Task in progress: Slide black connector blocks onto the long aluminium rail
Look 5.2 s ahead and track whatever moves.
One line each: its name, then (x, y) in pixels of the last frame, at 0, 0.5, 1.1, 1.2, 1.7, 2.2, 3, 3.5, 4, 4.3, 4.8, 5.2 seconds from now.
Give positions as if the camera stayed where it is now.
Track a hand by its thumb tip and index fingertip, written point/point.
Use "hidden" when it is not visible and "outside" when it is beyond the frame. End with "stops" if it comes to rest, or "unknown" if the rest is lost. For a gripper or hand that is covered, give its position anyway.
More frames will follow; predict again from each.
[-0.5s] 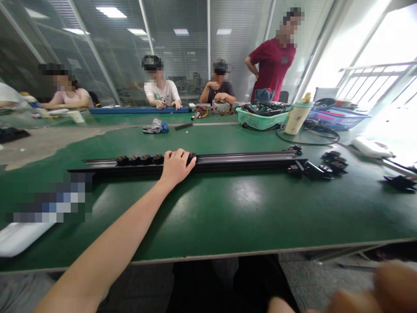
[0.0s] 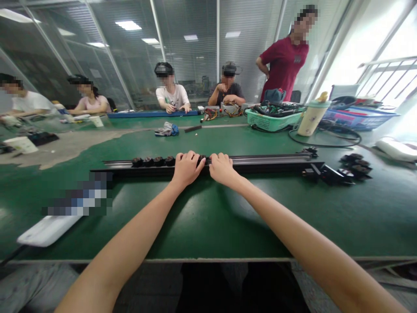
right hand: (212, 165)/(210, 162) (201, 161)/(202, 158) stops

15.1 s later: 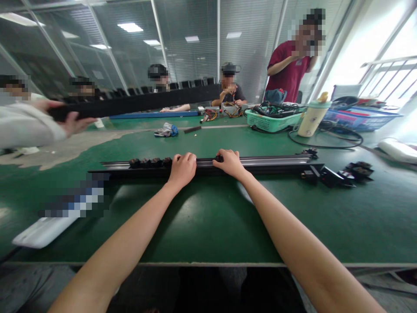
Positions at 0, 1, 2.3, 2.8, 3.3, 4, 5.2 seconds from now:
black connector block: (220, 158) (222, 158) (224, 158) (225, 158) (226, 158) (228, 158) (230, 157)
right hand: (214, 161)/(217, 159) (217, 160)/(221, 159) (221, 159)/(222, 158) (220, 160)/(222, 159) (220, 161)/(224, 159) (223, 159)/(226, 159) (224, 159)/(228, 159)

